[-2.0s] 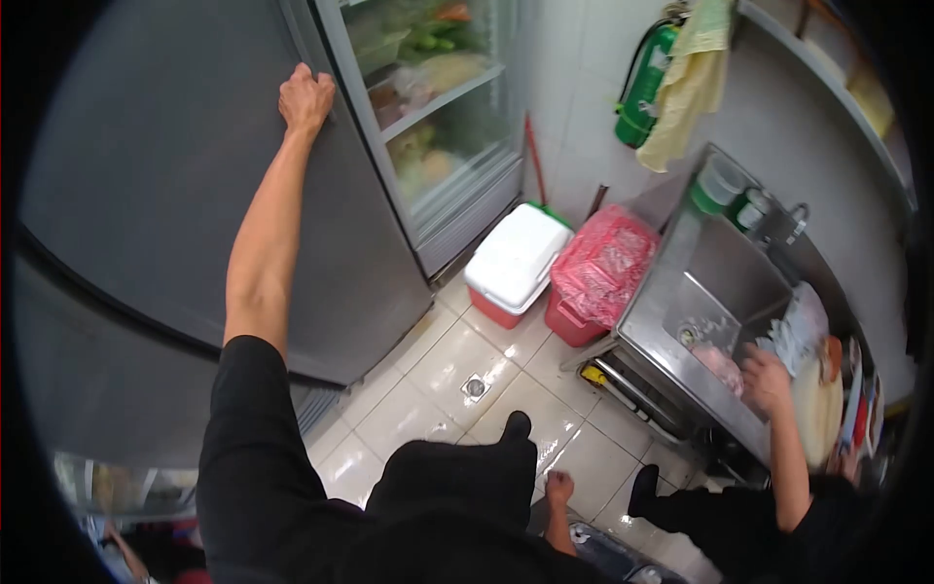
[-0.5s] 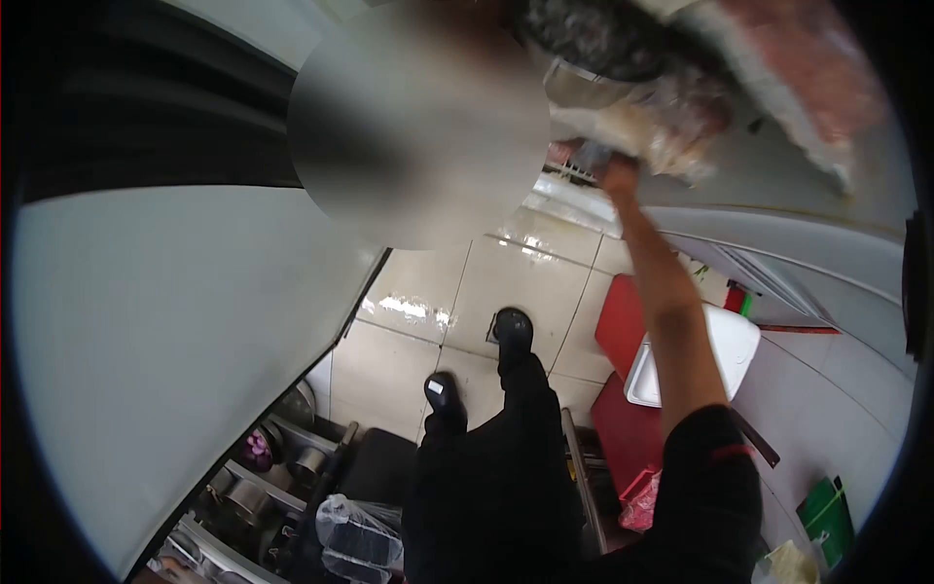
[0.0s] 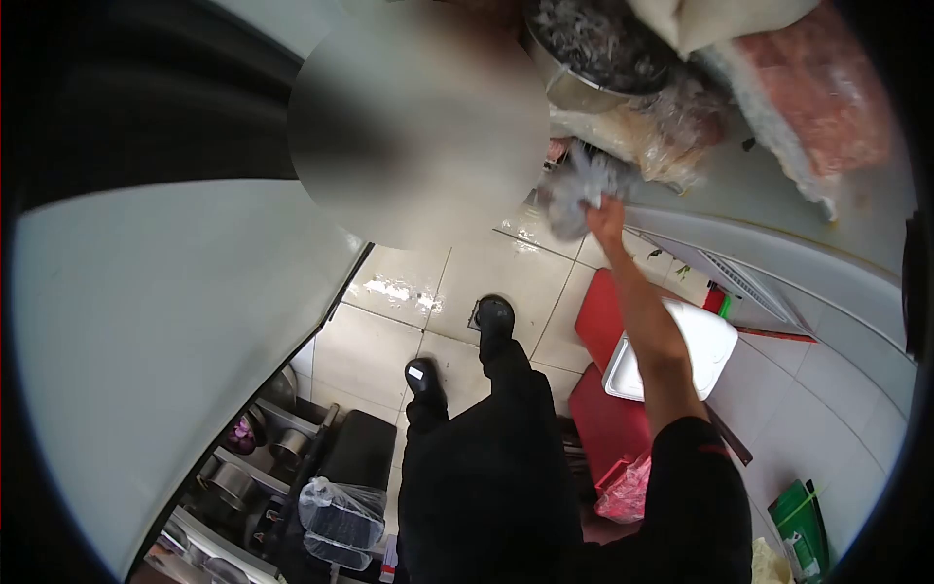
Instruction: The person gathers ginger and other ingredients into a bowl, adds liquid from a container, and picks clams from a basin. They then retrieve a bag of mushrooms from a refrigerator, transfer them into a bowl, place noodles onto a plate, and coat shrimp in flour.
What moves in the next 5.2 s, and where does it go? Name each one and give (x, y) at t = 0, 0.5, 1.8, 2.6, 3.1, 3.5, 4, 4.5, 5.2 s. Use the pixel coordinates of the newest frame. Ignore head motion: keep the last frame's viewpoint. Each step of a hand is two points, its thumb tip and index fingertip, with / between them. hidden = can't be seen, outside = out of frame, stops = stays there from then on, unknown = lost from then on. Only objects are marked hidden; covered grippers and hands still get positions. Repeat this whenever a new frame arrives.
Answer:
large clear plastic bag: (581, 193) (395, 487) (224, 571) (224, 575) (231, 578) (234, 583) (227, 578) outside (229, 578)
right hand: (582, 196)/(587, 187) (395, 511)/(396, 496) outside/(222, 577) outside (218, 583)/(214, 581) outside (200, 578)/(201, 573) outside (207, 571)/(196, 560)

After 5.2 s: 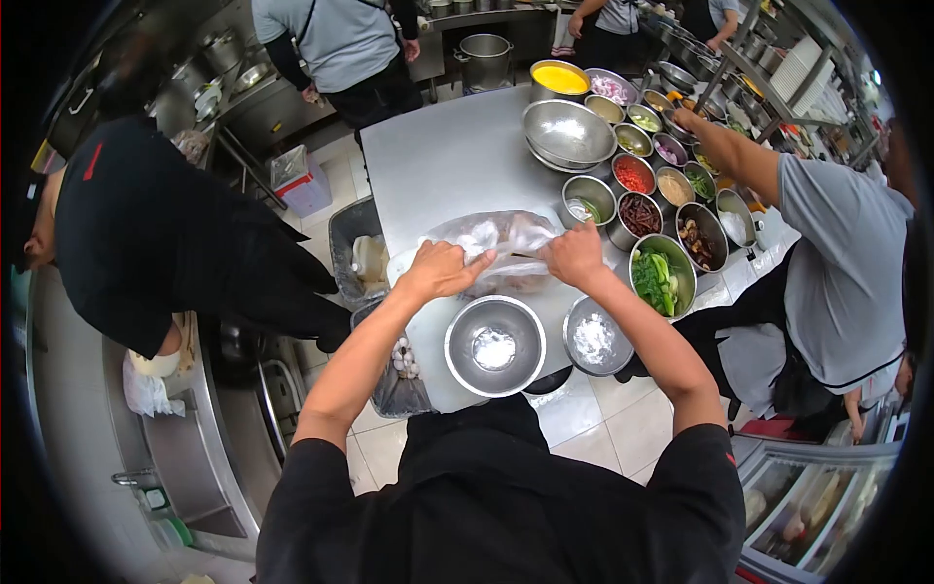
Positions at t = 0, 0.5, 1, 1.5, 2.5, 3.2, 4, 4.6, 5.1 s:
large clear plastic bag: (496, 253) (502, 233) (503, 246) (508, 247) (494, 232) (494, 232) (497, 245) (497, 244) (544, 166)
smaller clear plastic bag of clams: hidden hidden hidden (476, 256) (412, 182) (447, 282) (419, 284) (426, 284) (447, 251)
left hand: (492, 272)/(461, 264) (487, 229)/(480, 184) (476, 270)/(463, 240) (464, 227)/(457, 225) (365, 117)/(362, 118) (444, 237)/(441, 240) (408, 248)/(397, 242) (409, 255)/(399, 248) (445, 216)/(434, 208)
right hand: (539, 256)/(562, 254) (531, 249)/(514, 216) (528, 270)/(538, 231) (515, 283)/(516, 230) (522, 316)/(529, 282) (499, 311)/(507, 281) (526, 267)/(530, 205) (506, 207)/(514, 204) (580, 104)/(581, 124)

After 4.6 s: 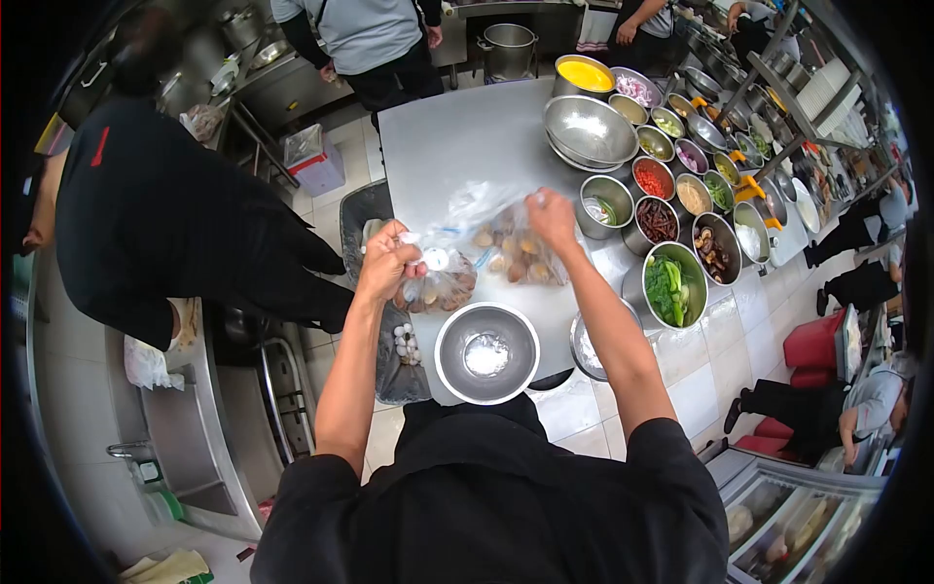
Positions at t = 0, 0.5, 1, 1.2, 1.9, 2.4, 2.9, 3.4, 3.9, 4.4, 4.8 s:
large clear plastic bag: (511, 238) (566, 164) (485, 281) (442, 328) (473, 292) (502, 287) (486, 301) (496, 283) (514, 248) (489, 187) (308, 285)
smaller clear plastic bag of clams: (436, 276) (459, 243) (431, 255) (431, 255) (431, 255) (431, 255) (431, 255) hidden hidden hidden (451, 241)
round steel bowl: (486, 353) (486, 353) (486, 353) (489, 347) (499, 326) (505, 326) (494, 310) stops
left hand: (421, 245)/(411, 237) (460, 207)/(449, 198) (422, 282)/(483, 266) (394, 327)/(419, 302) (478, 312)/(471, 250) (498, 325)/(494, 279) (421, 299)/(426, 303) (458, 222)/(458, 239) (527, 174)/(526, 183) (471, 215)/(469, 190) (317, 293)/(308, 284)
right hand: (523, 202)/(531, 198) (608, 103)/(607, 124) (519, 284)/(535, 266) (514, 343)/(517, 354) (535, 306)/(540, 284) (547, 266)/(563, 255) (555, 255)/(548, 258) (557, 223)/(548, 224) (519, 243)/(548, 197) (517, 226)/(555, 154) (483, 245)/(489, 216)

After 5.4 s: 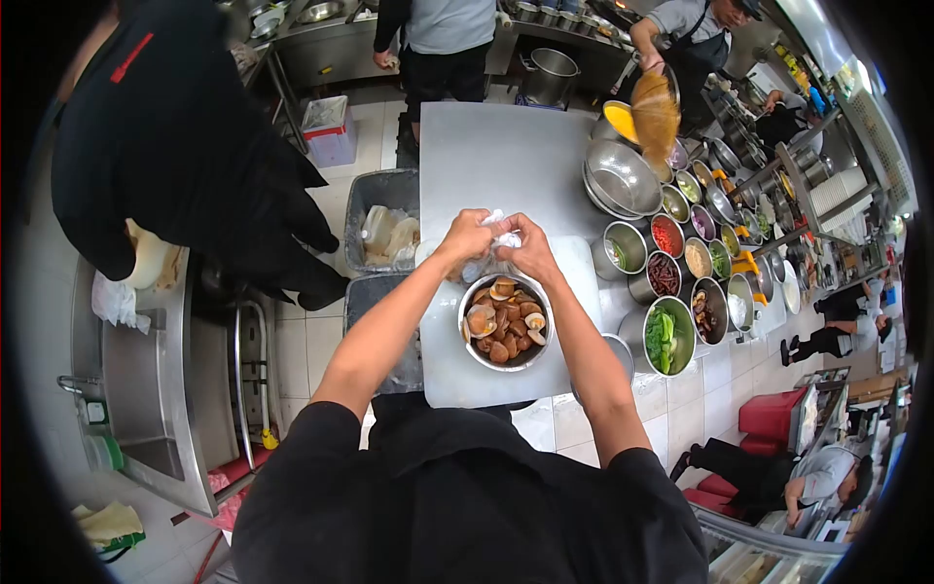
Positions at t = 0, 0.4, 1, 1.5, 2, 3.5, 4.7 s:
smaller clear plastic bag of clams: (483, 254) (487, 253) (492, 255) (485, 250) (489, 257) (508, 240) (599, 266)
left hand: (502, 218)/(490, 220) (502, 209)/(498, 222) (501, 235)/(491, 237) (483, 215)/(483, 211) (497, 220)/(491, 232) (486, 218)/(489, 202) (593, 240)/(592, 238)
right hand: (499, 245)/(503, 226) (511, 235)/(507, 224) (507, 239)/(506, 226) (510, 240)/(508, 230) (497, 242)/(501, 232) (500, 216)/(502, 208) (640, 263)/(651, 256)

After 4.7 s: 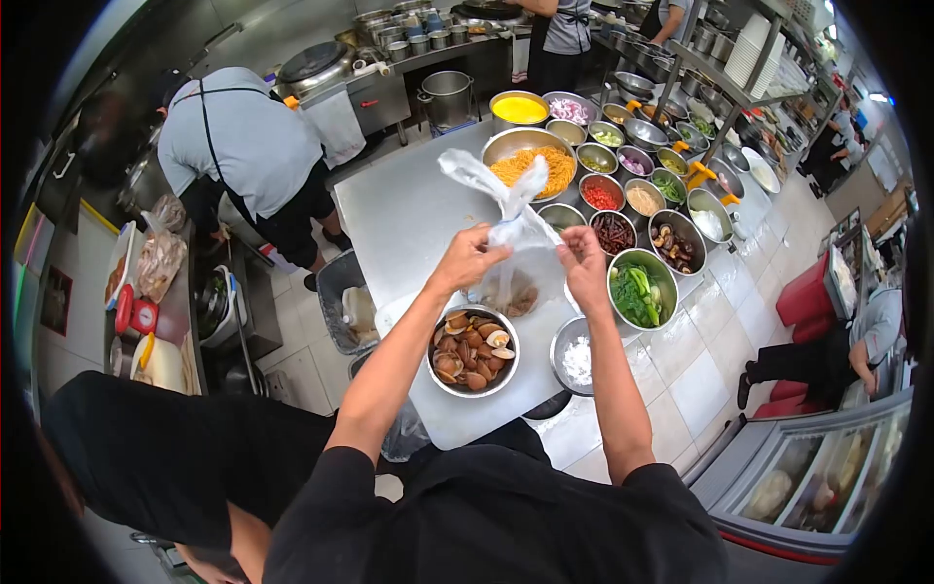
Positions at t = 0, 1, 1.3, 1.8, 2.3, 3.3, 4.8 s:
smaller clear plastic bag of clams: (518, 266) (498, 264) (475, 267) (490, 258) (512, 268) (499, 261) (478, 277)
left hand: (505, 244)/(506, 242) (453, 209)/(448, 223) (436, 192)/(443, 211) (427, 234)/(435, 231) (465, 267)/(464, 260) (433, 218)/(436, 224) (417, 274)/(412, 234)
right hand: (562, 241)/(569, 229) (552, 257)/(556, 245) (493, 283)/(485, 282) (528, 271)/(525, 229) (497, 286)/(485, 266) (504, 273)/(501, 263) (526, 297)/(515, 273)

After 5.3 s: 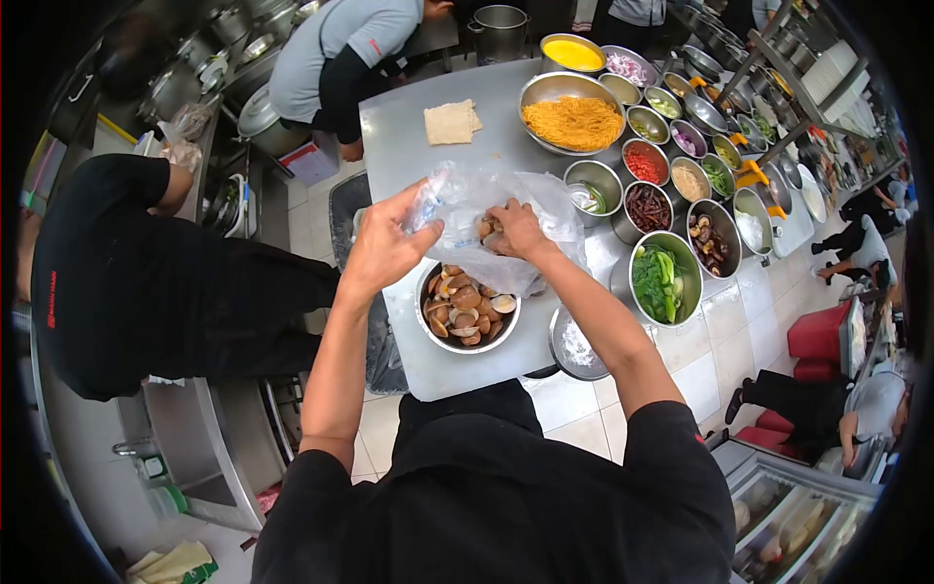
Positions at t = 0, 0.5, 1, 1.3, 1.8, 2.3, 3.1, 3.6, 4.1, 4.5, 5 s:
smaller clear plastic bag of clams: (499, 222) (493, 223) (483, 208) (490, 219) (490, 219) (490, 219) (490, 219) (490, 219) (490, 219) (490, 219) hidden
handful of clams: (495, 228) (493, 236) (535, 228) (474, 304) (458, 302) hidden hidden hidden hidden hidden hidden
yellow fried noodle nest: (572, 123) (572, 123) (572, 123) (572, 123) (572, 123) (572, 123) (574, 123) (582, 112) (762, 184) (811, 192) (837, 198)
left hand: (437, 224)/(440, 181) (433, 212)/(431, 200) (418, 189)/(404, 167) (389, 259)/(399, 256) (373, 242)/(370, 230) (431, 326)/(439, 311) (551, 125)/(540, 127) (552, 133)/(586, 122) (748, 181)/(743, 159) unknown
right hand: (491, 244)/(489, 210) (497, 242)/(490, 217) (523, 238)/(515, 222) (470, 303)/(478, 281) (466, 315)/(485, 283) (628, 349)/(631, 326) (587, 122)/(591, 141) (617, 90)/(618, 99) (802, 223)/(798, 232) (844, 227)/(835, 235) (787, 337)/(780, 349)

